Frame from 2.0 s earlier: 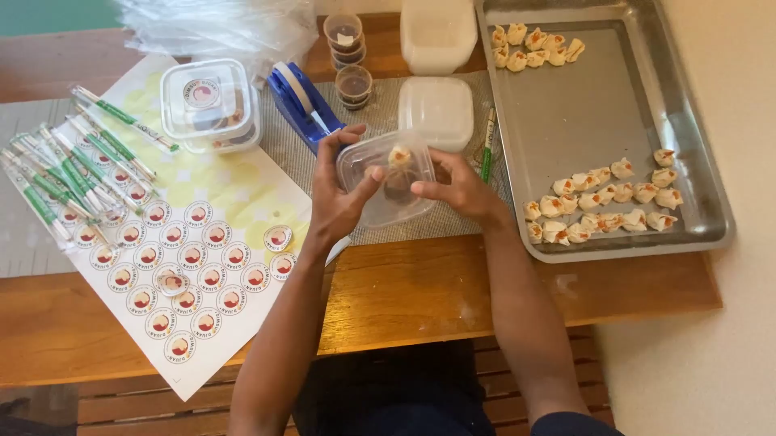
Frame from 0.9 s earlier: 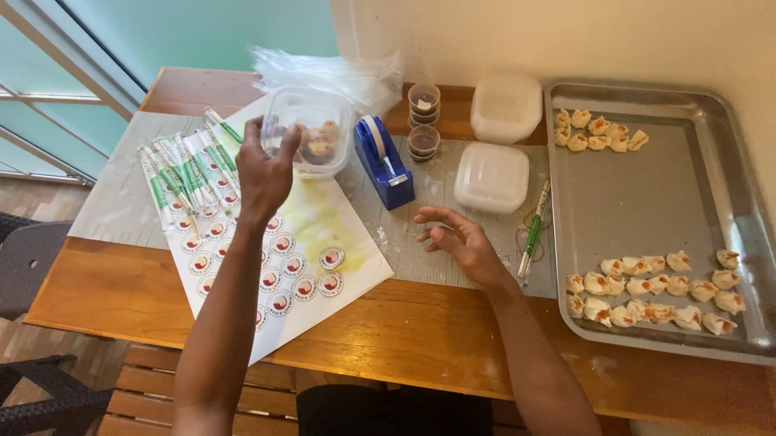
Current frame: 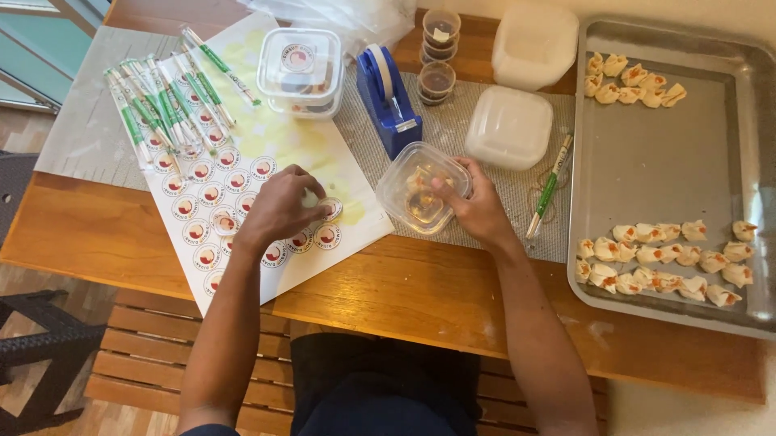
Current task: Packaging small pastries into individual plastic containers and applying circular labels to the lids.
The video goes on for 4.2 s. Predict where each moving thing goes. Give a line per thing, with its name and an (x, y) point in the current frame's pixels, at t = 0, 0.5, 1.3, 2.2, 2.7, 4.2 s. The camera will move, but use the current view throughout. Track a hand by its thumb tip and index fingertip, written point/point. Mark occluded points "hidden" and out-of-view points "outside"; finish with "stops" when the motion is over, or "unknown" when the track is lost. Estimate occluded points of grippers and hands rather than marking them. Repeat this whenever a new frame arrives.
clear lidded container of pastries: (423, 188) (431, 192) stops
round logo sticker: (331, 210) (354, 198) (437, 198) (431, 193) stops
left hand: (325, 211)/(324, 199) (351, 193)/(347, 192) (430, 197)/(423, 200) (413, 203)/(426, 179) (420, 198)/(425, 187) (422, 198)/(420, 197)
right hand: (433, 182)/(441, 163) (439, 193)/(446, 172) (440, 198)/(443, 201) (434, 188)/(438, 193) (431, 190)/(438, 194) (431, 196)/(430, 187)

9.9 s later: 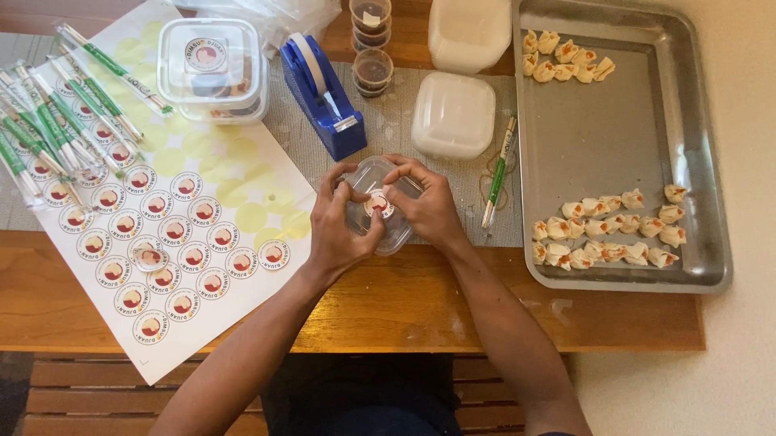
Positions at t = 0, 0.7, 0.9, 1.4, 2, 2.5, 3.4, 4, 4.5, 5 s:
clear lidded container of pastries: (381, 205) (381, 204) (382, 204) (386, 206) (390, 212) (337, 179) (190, 31) (196, 29) stops
round logo sticker: (378, 203) (380, 203) (380, 203) (382, 204) (391, 209) (339, 178) (184, 13) hidden hidden (192, 11)
left hand: (377, 214)/(367, 200) (369, 213)/(370, 194) (374, 213)/(371, 203) (381, 213)/(374, 208) (389, 271)/(376, 193) (357, 220)/(306, 168) (249, 43)/(120, 25) (240, 63)/(205, 1) (219, 48)/(209, 3) (432, 183)/(427, 166)
right hand: (386, 193)/(383, 186) (391, 203)/(385, 174) (390, 203)/(383, 179) (394, 203)/(392, 170) (403, 193)/(413, 187) (444, 159)/(410, 174) (422, 172)/(404, 184) (420, 174)/(403, 183) (418, 174)/(402, 186) (470, 148)/(490, 119)

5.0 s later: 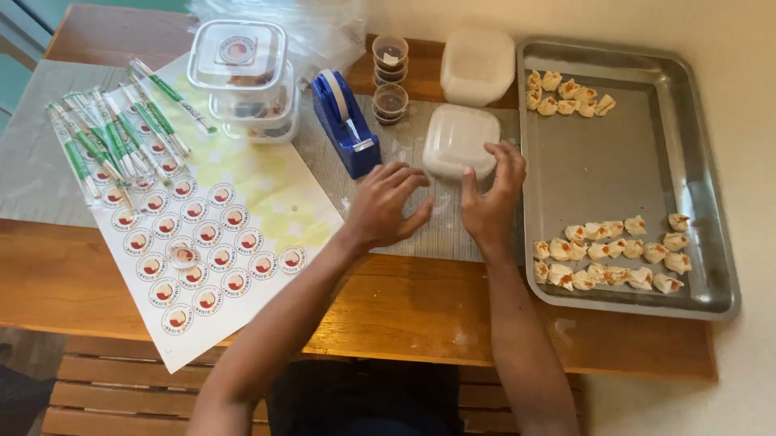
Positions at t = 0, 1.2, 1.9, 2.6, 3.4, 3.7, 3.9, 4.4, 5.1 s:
clear open plastic container: (478, 64) (475, 66) (468, 74) (433, 211) stops
small pastry with orange topping: (576, 231) (576, 231) (576, 231) (576, 231) (576, 231) (576, 231) (576, 231) (576, 231) (586, 217)
left hand: (432, 201)/(429, 186) (418, 188)/(407, 151) (401, 164)/(397, 144) (411, 179)/(406, 175) (403, 180)/(401, 176) (395, 171)/(393, 175) (404, 179)/(398, 180) stops
right hand: (469, 172)/(486, 147) (487, 107)/(472, 91) (466, 123)/(463, 119) (434, 242)/(432, 244) (429, 244)/(425, 238) (425, 215)/(424, 202) (503, 161)/(502, 157) (582, 226)/(589, 229) (575, 228)/(579, 222)

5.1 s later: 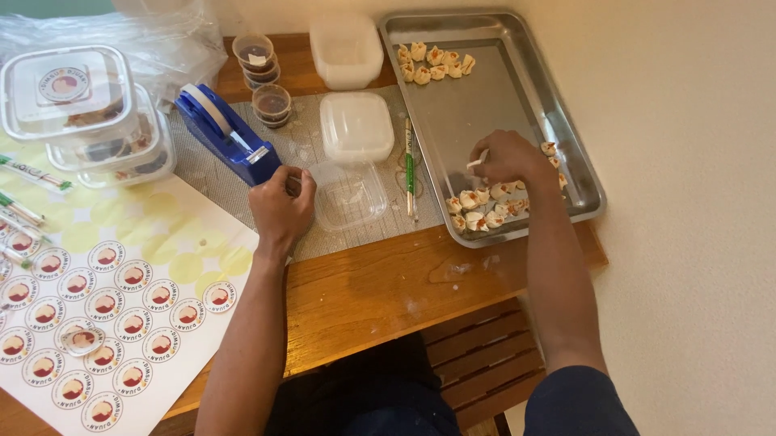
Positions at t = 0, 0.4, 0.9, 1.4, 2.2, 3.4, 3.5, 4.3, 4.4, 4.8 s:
small pastry with orange topping: (478, 162) (449, 146) (420, 146) (348, 173) (326, 185) stops
small pastry with orange topping: (487, 175) (487, 175) (487, 175) (487, 175) (487, 175) (487, 175) (487, 175) (490, 172) (486, 163) (439, 145)
right hand: (472, 175)/(474, 169) (452, 155)/(439, 140) (429, 145)/(410, 138) (351, 187)/(337, 173) (329, 193)/(316, 178) (499, 141)/(493, 133) (509, 154)/(502, 149) (488, 177)/(487, 169) (486, 164)/(484, 156) (446, 148)/(430, 130)

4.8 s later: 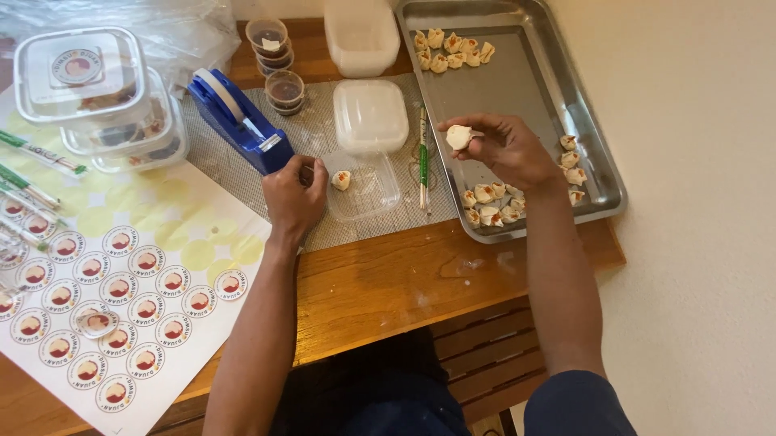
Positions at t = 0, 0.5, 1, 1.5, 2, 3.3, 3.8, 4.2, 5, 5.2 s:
small pastry with orange topping: (458, 137) (370, 172) (358, 174) stops
right hand: (465, 140)/(448, 121) (370, 181)/(354, 168) (364, 180)/(354, 167) (363, 179)/(354, 161) (416, 152)/(414, 136) (520, 160)/(518, 147) (494, 136)/(490, 126) (328, 95)/(325, 89) (278, 110)/(282, 98) (286, 107)/(288, 85)

